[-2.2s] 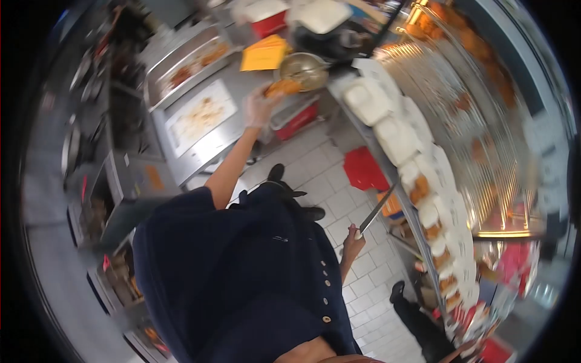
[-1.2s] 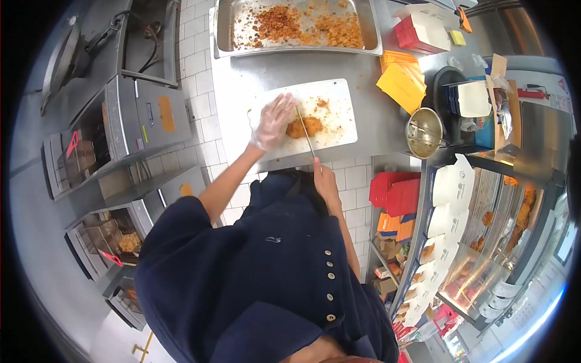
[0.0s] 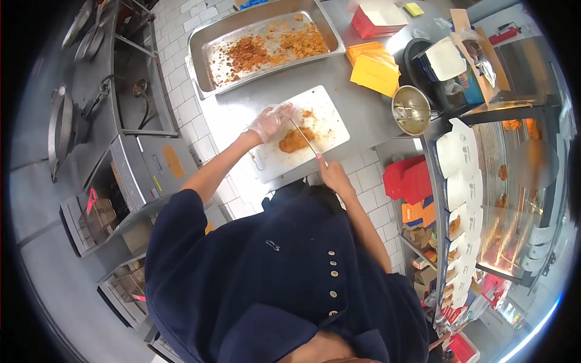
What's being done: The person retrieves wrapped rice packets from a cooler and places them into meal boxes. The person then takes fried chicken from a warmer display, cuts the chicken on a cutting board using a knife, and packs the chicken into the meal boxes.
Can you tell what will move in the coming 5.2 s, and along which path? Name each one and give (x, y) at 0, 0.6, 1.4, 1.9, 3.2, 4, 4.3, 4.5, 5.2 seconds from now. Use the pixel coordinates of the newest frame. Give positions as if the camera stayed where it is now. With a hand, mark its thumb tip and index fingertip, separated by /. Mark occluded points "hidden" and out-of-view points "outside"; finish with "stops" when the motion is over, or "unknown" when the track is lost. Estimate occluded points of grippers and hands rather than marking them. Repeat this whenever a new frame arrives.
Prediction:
white-handled kitchen knife: (308, 142) (304, 149) (302, 150) (372, 187) (404, 229) (407, 234) (388, 220) (380, 213) (296, 149)
fried chicken fillet: (296, 140) (296, 140) (296, 140) (303, 134) (451, 195) stops
fried chicken fillet: hidden hidden hidden hidden hidden hidden (461, 153) (338, 150) (285, 138)
left hand: (281, 124)/(293, 111) (270, 131)/(283, 115) (280, 153)/(276, 131) (314, 148)/(324, 137) (521, 193)/(525, 185) (540, 151)/(539, 147) (462, 157)/(464, 145) (340, 151)/(336, 140) (262, 135)/(267, 114)
right hand: (318, 157)/(326, 171) (315, 161)/(322, 175) (316, 169)/(321, 180) (377, 212)/(366, 226) (408, 258)/(394, 258) (411, 259)/(396, 263) (395, 245)/(383, 250) (391, 234)/(382, 246) (307, 163)/(312, 178)

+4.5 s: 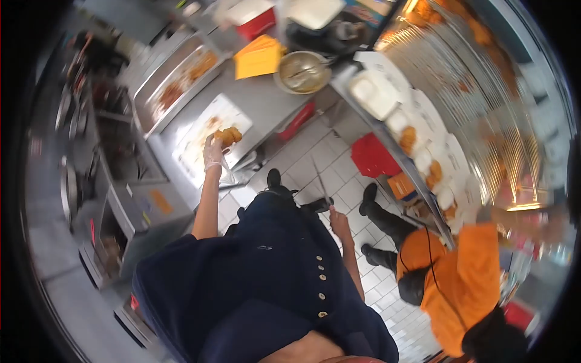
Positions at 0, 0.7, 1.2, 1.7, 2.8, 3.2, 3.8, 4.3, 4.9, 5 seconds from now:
white-handled kitchen knife: (323, 189) (217, 153) (213, 155) (218, 148) (213, 162) (227, 132) (227, 125) stops
fried chicken fillet: (227, 137) (198, 146) (198, 146) (198, 146) (198, 146) (197, 142) (203, 136) (360, 102) (389, 112) (389, 112)
left hand: (222, 136)/(220, 129) (180, 150)/(177, 133) (184, 147)/(189, 131) (185, 140)/(191, 125) (179, 159)/(183, 142) (200, 153)/(194, 137) (205, 136)/(202, 129) (366, 112)/(361, 101) (372, 132)/(352, 124) (375, 139)/(356, 133)
right hand: (332, 206)/(331, 222) (210, 158)/(223, 170) (206, 156)/(220, 166) (207, 153)/(222, 165) (205, 163)/(221, 173) (219, 146)/(232, 154) (251, 151)/(258, 144) (338, 250)/(339, 254) (376, 213)/(395, 206) (377, 199)/(404, 188)

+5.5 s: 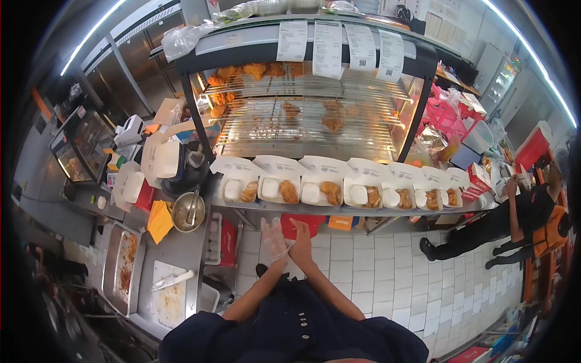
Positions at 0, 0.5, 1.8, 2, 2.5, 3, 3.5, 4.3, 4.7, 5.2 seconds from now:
left hand: (277, 224)/(264, 220) (290, 225)/(278, 218) (300, 235)/(294, 225) (300, 237)/(295, 226) (288, 238)/(276, 223) (267, 224)/(247, 225) (264, 229)/(255, 225) (277, 228)/(265, 230) (274, 223)/(260, 226) (208, 232)/(213, 232)
right hand: (284, 239)/(292, 219) (294, 238)/(305, 222) (298, 243)/(306, 230) (299, 244)/(307, 230) (293, 248)/(300, 237) (286, 257)/(293, 256) (291, 262)/(296, 259) (299, 266)/(300, 266) (302, 253)/(304, 256) (235, 225)/(233, 222)

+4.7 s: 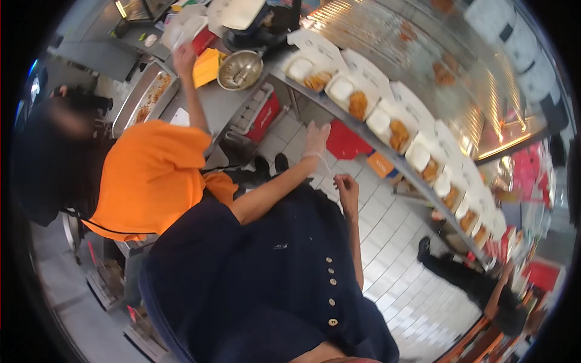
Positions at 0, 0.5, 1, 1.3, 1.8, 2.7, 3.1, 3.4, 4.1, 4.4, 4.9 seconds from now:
red and white meal box: (195, 32) (195, 32) (195, 32) (195, 32) (194, 36) (174, 31) (188, 93) (186, 103) (220, 120) (205, 112) (209, 111)
red and white meal box: hidden hidden hidden hidden hidden (156, 47) (161, 105) (158, 119) (175, 102) stops
left hand: (327, 127)/(310, 120) (250, 99)/(256, 101) (179, 98)/(185, 99) (161, 109)/(165, 108) (159, 107)/(166, 106) (154, 116)/(160, 115) (142, 134)/(149, 131) (150, 138)/(156, 137) (167, 130)/(179, 133) (173, 145)/(182, 149) (263, 146)/(260, 148)
right hand: (336, 175)/(335, 179) (286, 105)/(284, 101) (177, 30)/(168, 21) (179, 21)/(173, 19) (179, 25)/(177, 24) (147, 18)/(146, 17) (154, 64)/(154, 62) (152, 71)/(149, 75) (176, 87)/(172, 91) (177, 95)/(171, 91) (301, 180)/(304, 180)

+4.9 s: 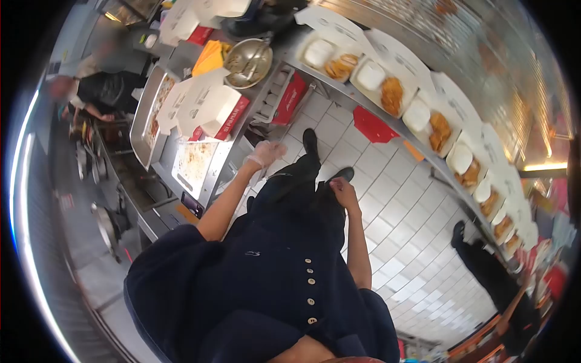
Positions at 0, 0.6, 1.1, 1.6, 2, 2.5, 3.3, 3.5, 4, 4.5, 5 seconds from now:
white wrapped rice packet: hidden hidden hidden hidden hidden (300, 128) (216, 115) (204, 102) hidden hidden hidden
white wrapped rice packet: hidden hidden hidden hidden hidden (297, 119) (188, 124) (178, 115) hidden hidden hidden
left hand: (284, 150)/(282, 150) (284, 88)/(279, 87) (279, 83)/(275, 82) (288, 81)/(284, 80) (291, 88)/(287, 87) (296, 116)/(301, 114) (195, 116)/(188, 115) (181, 108)/(175, 108) outside outside outside
right hand: (330, 183)/(333, 180) (339, 183)/(340, 184) (339, 170)/(339, 172) (335, 174)/(336, 175) (338, 172)/(338, 173) (312, 112)/(308, 118) (216, 119)/(219, 103) (209, 103)/(211, 91) (269, 97)/(273, 94) (307, 113)/(308, 104) (326, 117)/(326, 109)

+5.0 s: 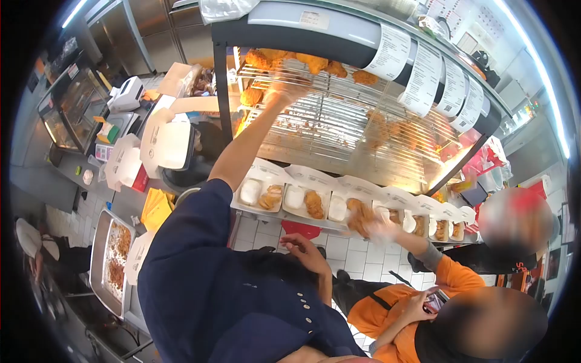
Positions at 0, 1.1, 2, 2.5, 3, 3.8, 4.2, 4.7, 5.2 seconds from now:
red and white meal box: (185, 259) (185, 259) (185, 259) (178, 256) (169, 260) (155, 262) (146, 266) (133, 262) (133, 262)
fried chicken piece: hidden (168, 257) (181, 244) (179, 247) (179, 247) (179, 247) (184, 240) (177, 242) hidden
fried chicken piece: hidden (170, 262) (177, 250) (160, 264) (151, 255) stops
left hand: (306, 85)/(299, 81) (175, 257)/(169, 254) (180, 251)/(175, 245) (156, 265)/(157, 256) (146, 250)/(146, 246) (159, 249)/(161, 249) (191, 243)/(186, 241) (178, 254)/(175, 253) (186, 255)/(182, 252)
right hand: (287, 246)/(282, 240) (227, 262)/(226, 262) (200, 249)/(201, 239) (195, 247)/(201, 236) (194, 248)/(201, 239) (194, 248)/(200, 240) (197, 253)/(200, 242) (203, 255)/(204, 247) (212, 262)/(212, 258)

